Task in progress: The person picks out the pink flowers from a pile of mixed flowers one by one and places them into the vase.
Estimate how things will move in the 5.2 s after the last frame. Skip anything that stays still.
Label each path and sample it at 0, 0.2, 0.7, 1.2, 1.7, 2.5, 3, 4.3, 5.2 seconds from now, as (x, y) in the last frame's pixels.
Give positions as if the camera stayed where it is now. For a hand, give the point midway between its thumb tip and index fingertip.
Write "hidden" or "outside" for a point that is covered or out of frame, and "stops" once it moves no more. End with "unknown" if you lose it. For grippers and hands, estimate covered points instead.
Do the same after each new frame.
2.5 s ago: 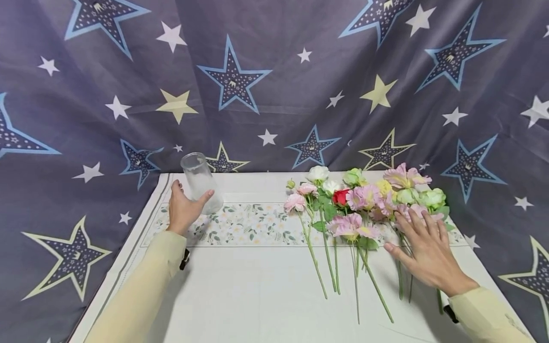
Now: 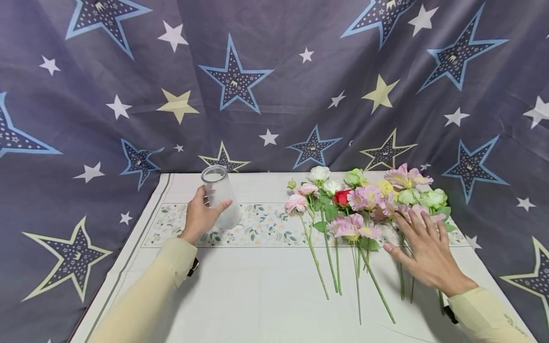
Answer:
frosted glass vase: (220, 196) (226, 200) (235, 207) stops
left hand: (214, 192) (219, 195) (230, 203) (231, 204) (226, 207) (230, 225) (247, 237) (270, 250) (270, 251)

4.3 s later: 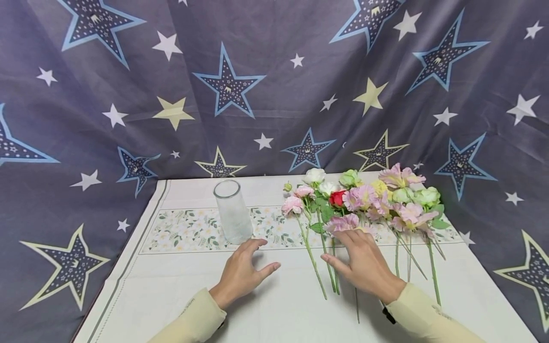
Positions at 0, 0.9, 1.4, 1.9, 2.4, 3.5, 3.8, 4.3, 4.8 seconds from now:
pink rose sprig with bud: (298, 216) (298, 216) (298, 216) (299, 216) (298, 214) (290, 192) (288, 192) stops
left hand: (267, 252) (267, 253) (268, 255) (270, 255) (270, 256) (283, 254) (291, 254) (303, 242) (308, 238)
right hand: (321, 242) (309, 268) (308, 270) (309, 266) (314, 259) (319, 249) (321, 253) (320, 256) (318, 257)

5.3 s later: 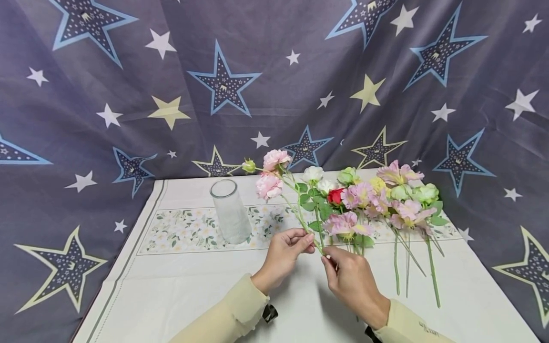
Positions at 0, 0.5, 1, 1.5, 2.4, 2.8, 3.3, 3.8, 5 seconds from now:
pink rose sprig with bud: (281, 191) (283, 189) (282, 186) (276, 182) (241, 153) (213, 132) (176, 111) (147, 93) (188, 123)
left hand: (307, 236) (306, 236) (302, 235) (291, 229) (261, 203) (241, 185) (215, 166) (194, 149) (206, 170)

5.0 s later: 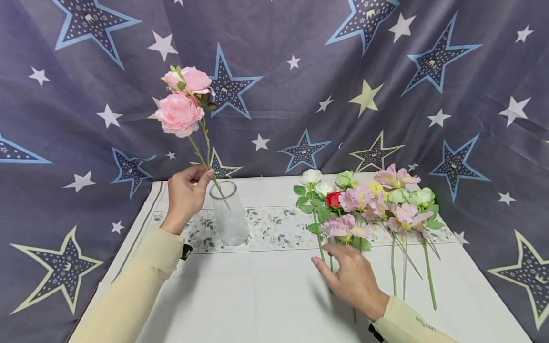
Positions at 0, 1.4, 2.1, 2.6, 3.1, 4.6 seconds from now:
pink rose sprig with bud: (190, 124) (219, 165) stops
left hand: (206, 171) (203, 193) (227, 208) (250, 224) (260, 233) (259, 238)
right hand: (309, 251) (311, 250) (315, 247) (319, 246) (326, 251) (344, 282)

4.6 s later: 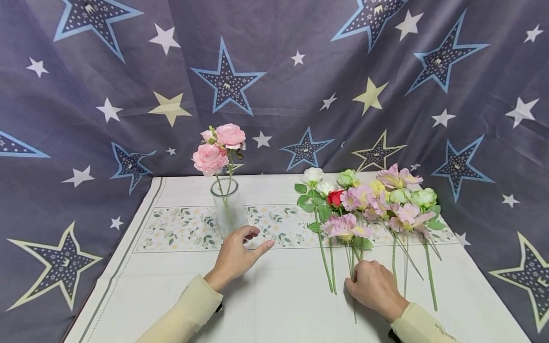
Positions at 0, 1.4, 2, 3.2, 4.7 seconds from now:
pink and yellow iris: (347, 231) (332, 214) (319, 201) (289, 188) (281, 194)
left hand: (260, 237) (259, 240) (260, 240) (287, 235) (296, 225)
right hand: (345, 282) (343, 262) (331, 249) (307, 237) (299, 241)

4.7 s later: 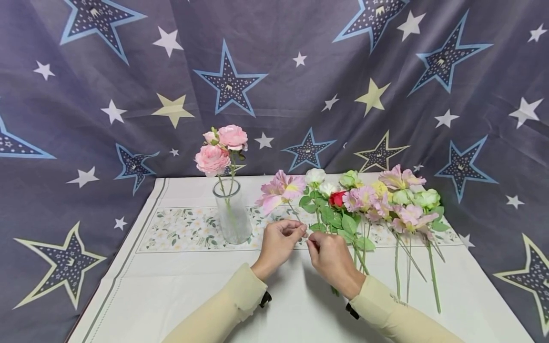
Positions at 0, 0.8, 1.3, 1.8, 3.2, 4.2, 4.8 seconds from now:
pink and yellow iris: (282, 194) (276, 193) (273, 189) (259, 183) (194, 153) (178, 148) (202, 156)
left hand: (298, 226) (291, 224) (282, 220) (269, 211) (220, 180) (204, 170) (213, 186)
right hand: (300, 242) (300, 239) (308, 231) (311, 232) (314, 241) stops

